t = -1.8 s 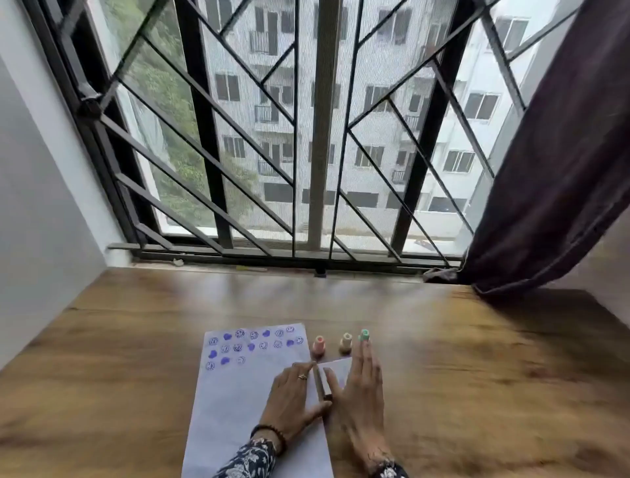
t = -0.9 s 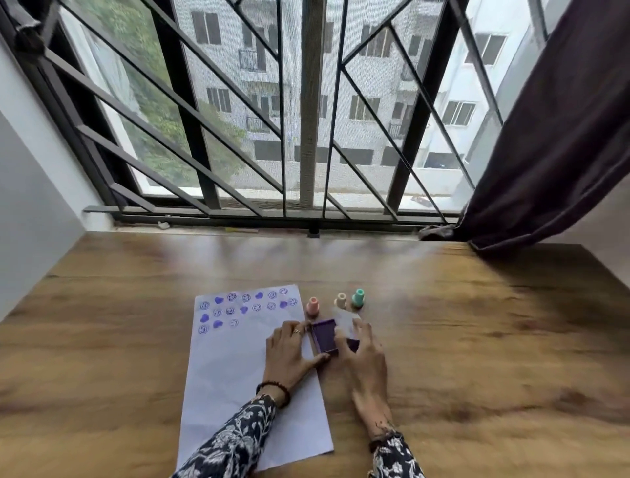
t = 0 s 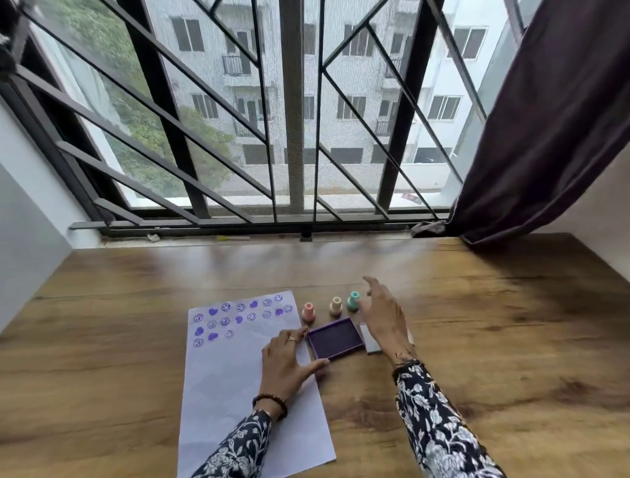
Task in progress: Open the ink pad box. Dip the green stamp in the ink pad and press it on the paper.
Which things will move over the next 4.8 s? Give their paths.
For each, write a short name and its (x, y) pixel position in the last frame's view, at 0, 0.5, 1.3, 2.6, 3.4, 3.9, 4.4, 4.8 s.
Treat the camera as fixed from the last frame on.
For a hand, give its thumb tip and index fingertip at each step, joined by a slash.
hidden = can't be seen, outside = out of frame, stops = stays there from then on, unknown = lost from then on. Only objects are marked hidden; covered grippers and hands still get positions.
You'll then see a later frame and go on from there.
green stamp: (353, 301) (335, 323) (334, 341) (313, 335) (241, 330) (238, 327) (232, 341) (240, 349)
green stamp cap: hidden (327, 324) (293, 340) (255, 331) (196, 334) (197, 335) (221, 347) (229, 350)
left hand: (329, 358)/(307, 325) (313, 332)/(315, 321) (291, 343)/(293, 335) (257, 334)/(253, 331) (200, 339)/(192, 333) (200, 340)/(191, 333) (216, 348)/(216, 346) (228, 353)/(229, 349)
right hand: (364, 297)/(365, 277) (335, 323)/(331, 312) (328, 339)/(332, 332) (308, 338)/(313, 338) (240, 324)/(241, 319) (248, 321)/(243, 325) (233, 350)/(230, 334) (238, 358)/(234, 338)

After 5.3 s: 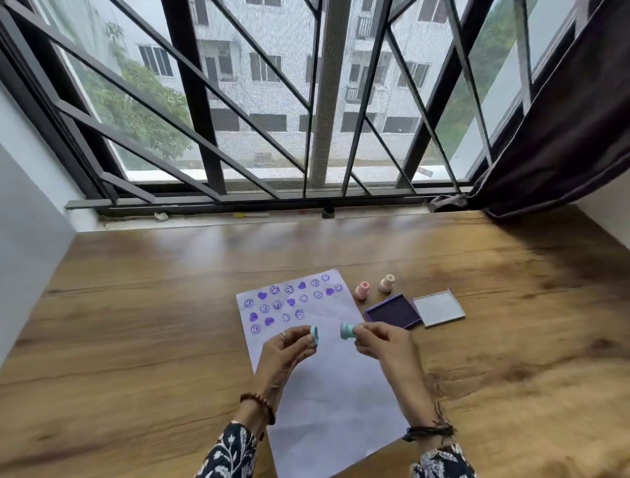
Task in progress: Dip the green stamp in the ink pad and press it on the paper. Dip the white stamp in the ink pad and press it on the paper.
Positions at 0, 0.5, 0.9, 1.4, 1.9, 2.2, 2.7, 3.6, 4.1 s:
green stamp: (348, 331) (386, 322) (383, 320) (321, 309) (314, 310) (310, 311) (333, 320) (376, 326) (404, 292)
green stamp cap: (315, 335) (369, 321) (375, 324) (277, 321) (276, 323) (277, 323) (301, 329) (369, 326) hidden
left hand: (311, 338)/(316, 331) (369, 324)/(369, 320) (378, 328)/(377, 323) (275, 325)/(281, 313) (271, 326)/(277, 316) (272, 324)/(278, 316) (295, 328)/(297, 325) (360, 330)/(365, 324) (381, 313)/(382, 298)
right hand: (356, 331)/(353, 329) (388, 321)/(387, 316) (389, 316)/(384, 311) (318, 307)/(318, 305) (319, 302)/(313, 299) (318, 296)/(315, 303) (332, 328)/(331, 313) (380, 334)/(380, 317) (404, 288)/(400, 285)

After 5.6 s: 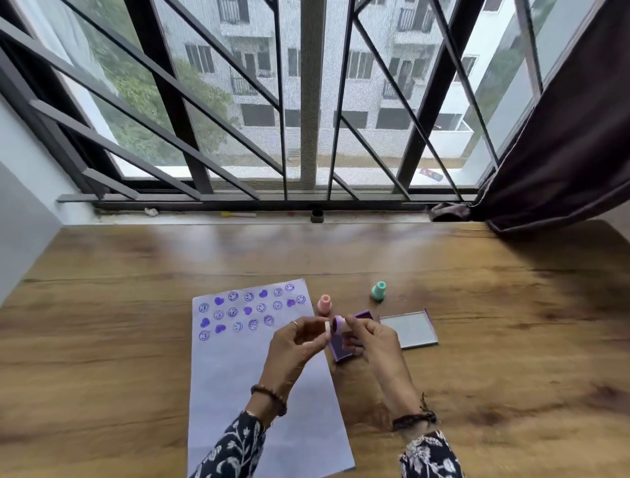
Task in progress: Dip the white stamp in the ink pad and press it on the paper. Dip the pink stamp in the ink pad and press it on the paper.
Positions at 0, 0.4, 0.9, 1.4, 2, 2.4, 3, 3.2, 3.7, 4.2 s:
white stamp: (341, 325) (347, 340) (344, 341) (308, 323) (283, 320) (294, 305) (320, 323) (330, 314) (355, 292) (355, 291)
white stamp cap: (328, 329) (325, 336) (327, 342) (258, 330) (255, 331) (266, 328) (310, 324) (320, 315) hidden hidden
left hand: (330, 334)/(332, 322) (327, 342)/(329, 332) (327, 349)/(328, 338) (261, 335)/(260, 324) (254, 333)/(255, 324) (264, 330)/(266, 321) (311, 329)/(315, 317) (323, 320)/(324, 307) (306, 317)/(305, 305) (315, 311)/(317, 303)
right hand: (342, 316)/(336, 329) (343, 345)/(346, 345) (342, 327)/(344, 328) (310, 320)/(308, 321) (296, 329)/(290, 327) (286, 307)/(286, 301) (319, 324)/(318, 311) (327, 314)/(325, 305) (352, 280)/(349, 272) (314, 306)/(312, 303)

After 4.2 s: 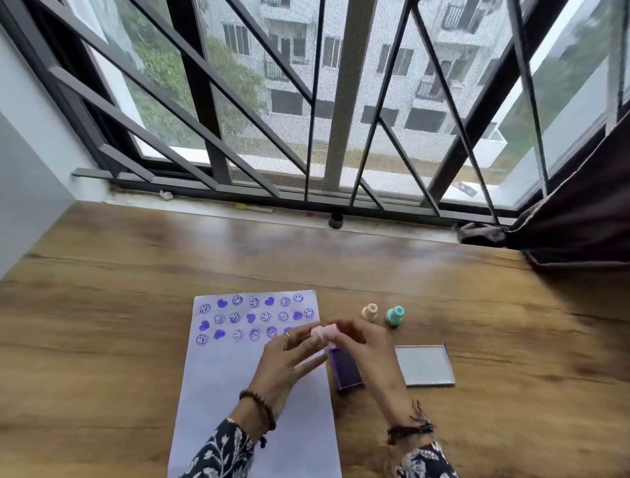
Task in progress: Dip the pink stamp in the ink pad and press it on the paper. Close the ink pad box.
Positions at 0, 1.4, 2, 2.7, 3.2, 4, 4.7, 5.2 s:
pink stamp: (328, 333) (355, 364) (355, 360) (302, 330) (302, 331) (302, 352) (340, 321) (338, 319)
pink stamp cap: (318, 335) (332, 343) (304, 346) (251, 330) (252, 329) (284, 353) hidden hidden
left hand: (324, 336)/(327, 324) (334, 350)/(326, 312) (309, 352)/(300, 318) (256, 338)/(249, 310) (256, 339)/(250, 315) (283, 345)/(287, 348) (329, 373)/(320, 339) (342, 388)/(325, 331)
right hand: (324, 329)/(322, 325) (353, 376)/(355, 375) (357, 360)/(357, 359) (304, 331)/(302, 334) (305, 321)/(302, 323) (289, 363)/(294, 346) (341, 314)/(337, 309) (366, 323)/(363, 312)

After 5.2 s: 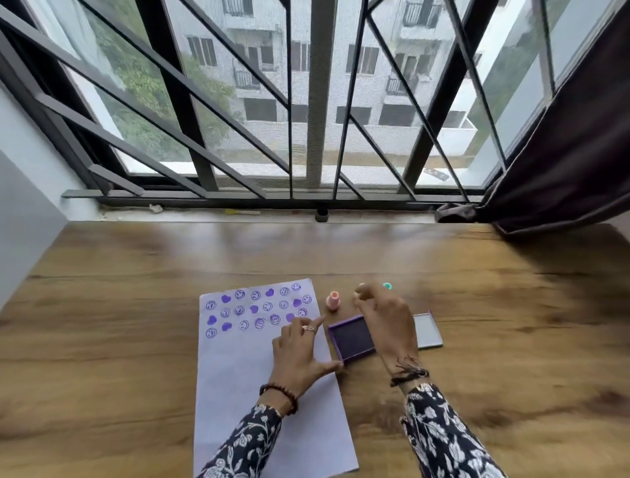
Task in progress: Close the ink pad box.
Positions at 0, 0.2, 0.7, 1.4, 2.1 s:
white ink pad lid: (424, 331) (409, 331) (411, 328) (364, 337) (356, 339)
right hand: (358, 298)/(355, 289) (413, 330)/(411, 324) (448, 324)/(446, 326) (351, 337)/(367, 325) (337, 351)/(366, 326)

